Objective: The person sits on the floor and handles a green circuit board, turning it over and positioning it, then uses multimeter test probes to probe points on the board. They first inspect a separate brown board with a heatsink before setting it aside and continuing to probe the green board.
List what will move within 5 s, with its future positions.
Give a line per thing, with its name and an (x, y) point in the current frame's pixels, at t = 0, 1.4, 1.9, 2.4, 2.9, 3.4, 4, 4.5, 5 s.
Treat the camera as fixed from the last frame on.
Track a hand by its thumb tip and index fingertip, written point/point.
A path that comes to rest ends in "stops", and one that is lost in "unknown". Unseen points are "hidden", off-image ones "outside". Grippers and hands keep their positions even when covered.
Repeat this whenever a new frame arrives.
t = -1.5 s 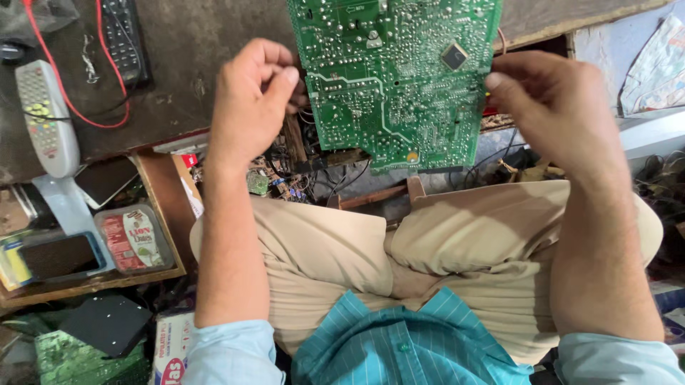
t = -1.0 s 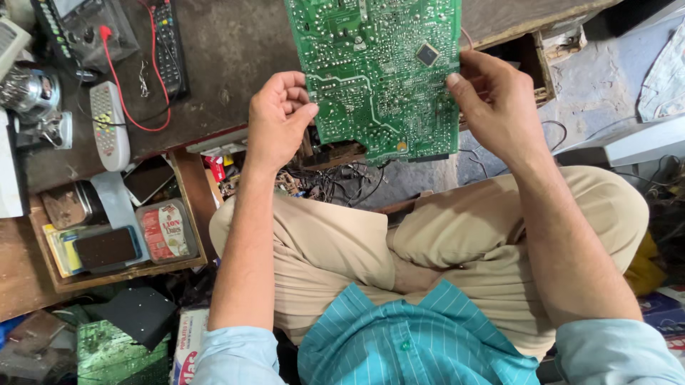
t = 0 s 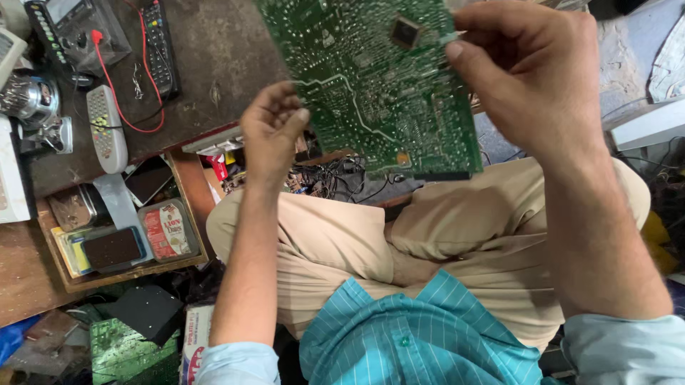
green and brown circuit board: (375, 70) (411, 202) (391, 172) (386, 168) (410, 158) (418, 147) (416, 143) (409, 139) (424, 145)
left hand: (306, 113)/(297, 86) (414, 210)/(392, 175) (366, 198)/(354, 163) (359, 195)/(355, 161) (380, 181)/(379, 148) (393, 164)/(390, 129) (391, 162)/(387, 127) (380, 163)/(376, 129) (399, 165)/(396, 129)
right hand: (462, 49)/(458, 27) (416, 185)/(416, 180) (445, 165)/(439, 157) (432, 172)/(422, 162) (452, 164)/(445, 155) (459, 145)/(452, 148) (446, 134)/(451, 142) (446, 130)/(448, 136) (460, 143)/(458, 140)

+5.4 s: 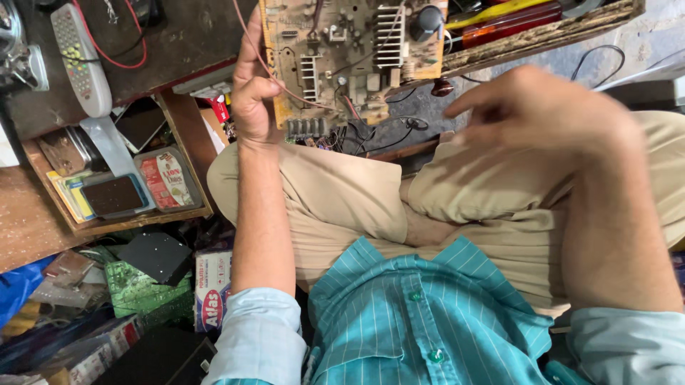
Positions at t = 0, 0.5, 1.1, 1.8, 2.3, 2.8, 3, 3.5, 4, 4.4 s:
green and brown circuit board: (349, 38) (326, 76) (339, 75) (402, 63) (420, 70) (440, 66) (447, 67) (470, 69) (477, 61) (473, 69)
left hand: (275, 76)/outside (259, 108)/(250, 24) (265, 118)/(261, 46) (331, 96)/(327, 26) (350, 101)/(351, 36) (370, 97)/(373, 38) (378, 93)/(384, 37) (409, 87)/(415, 26) (410, 83)/(415, 34) (412, 94)/(417, 44)
right hand: (462, 142)/(451, 113) (394, 195)/(369, 171) (423, 120)/(416, 66) (462, 127)/(468, 117) (478, 110)/(483, 99) (478, 134)/(483, 127) (476, 138)/(481, 127) (486, 124)/(481, 111) (488, 111)/(494, 76) (482, 122)/(485, 85)

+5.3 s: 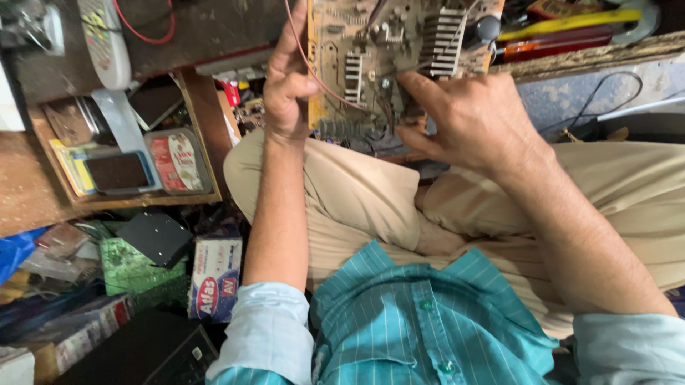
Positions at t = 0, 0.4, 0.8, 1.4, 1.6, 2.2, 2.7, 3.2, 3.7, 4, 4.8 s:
green and brown circuit board: (400, 43) (404, 29) (393, 32) (381, 32) (371, 26) (361, 18) (361, 10) (367, 7) (373, 8) outside outside
left hand: (310, 82)/outside (313, 75)/outside (304, 73)/outside (294, 67)/outside (281, 59)/outside (271, 50)/outside (268, 42)/outside (274, 40)/outside (282, 36)/outside (281, 30)/outside (359, 2)/outside
right hand: (405, 128)/(410, 79) (401, 120)/(407, 72) (395, 121)/(401, 73) (386, 116)/(391, 64) (376, 105)/(377, 51) (363, 95)/(367, 44) (364, 88)/(367, 32) (370, 90)/(375, 33) (377, 90)/(382, 33) (376, 80)/(383, 25) (433, 66)/(440, 14)

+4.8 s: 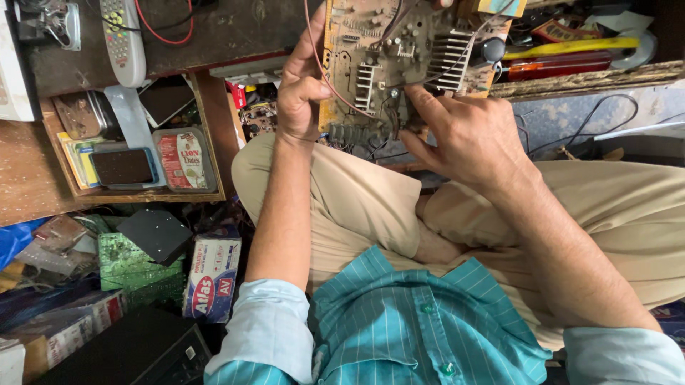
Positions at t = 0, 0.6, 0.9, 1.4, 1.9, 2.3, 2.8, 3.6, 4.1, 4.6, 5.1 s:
green and brown circuit board: (413, 49) (445, 50) (442, 53) (453, 62) (471, 66) (481, 70) (489, 68) (501, 66) (500, 64) (528, 75) (534, 23)
left hand: (328, 80)/outside (360, 87)/outside (360, 89)/outside (377, 94)/(390, 7) (399, 97)/(414, 2) (412, 98)/(425, 4) (418, 96)/(434, 0) (430, 94)/outside (426, 94)/outside (469, 121)/(457, 44) (561, 149)/(534, 81)
right hand: (407, 135)/(413, 89) (430, 132)/(439, 91) (429, 134)/(437, 92) (436, 136)/(447, 97) (449, 138)/(460, 102) (457, 140)/(468, 103) (463, 140)/(473, 102) (471, 138)/(483, 100) (471, 138)/(484, 101) (545, 152)/(554, 132) (516, 80)/(558, 61)

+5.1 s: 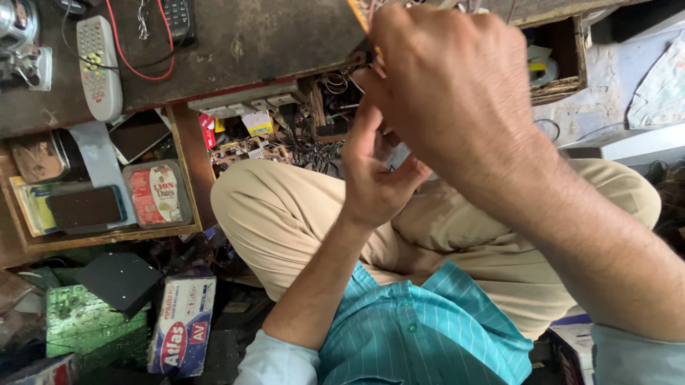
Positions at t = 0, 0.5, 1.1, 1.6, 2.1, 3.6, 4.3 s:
green and brown circuit board: (369, 16) (423, 7) outside (452, 7) (384, 40) (413, 42) (410, 37)
left hand: (433, 153)/(394, 83) (423, 95)/(418, 54) (475, 79)/(489, 29) (474, 87)/(478, 23) (309, 96)/(324, 60) outside (337, 23)/(338, 2)
right hand: (364, 78)/(398, 53) (444, 35)/(463, 40) (476, 10)/(502, 25) outside/(541, 9) (490, 23)/(476, 26) (548, 27)/(544, 30) (466, 83)/(496, 39)

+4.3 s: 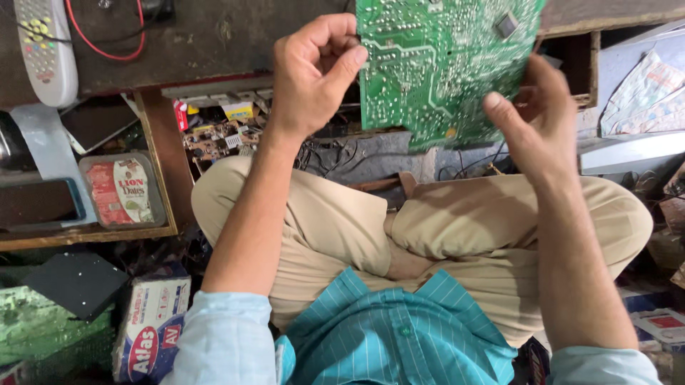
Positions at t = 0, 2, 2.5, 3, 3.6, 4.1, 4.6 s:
green and brown circuit board: (441, 53) (565, 67) (567, 76) (561, 74) (558, 80) (512, 62) (473, 89)
left hand: (373, 36)/(376, 15) outside outside outside (573, 36)/(559, 13) (491, 139)/(495, 126) (417, 98)/(413, 90)
right hand: (487, 102)/(516, 58) (606, 51)/outside (616, 56)/outside (617, 56)/outside (604, 61)/outside (529, 42)/outside (533, 40)/(549, 20)

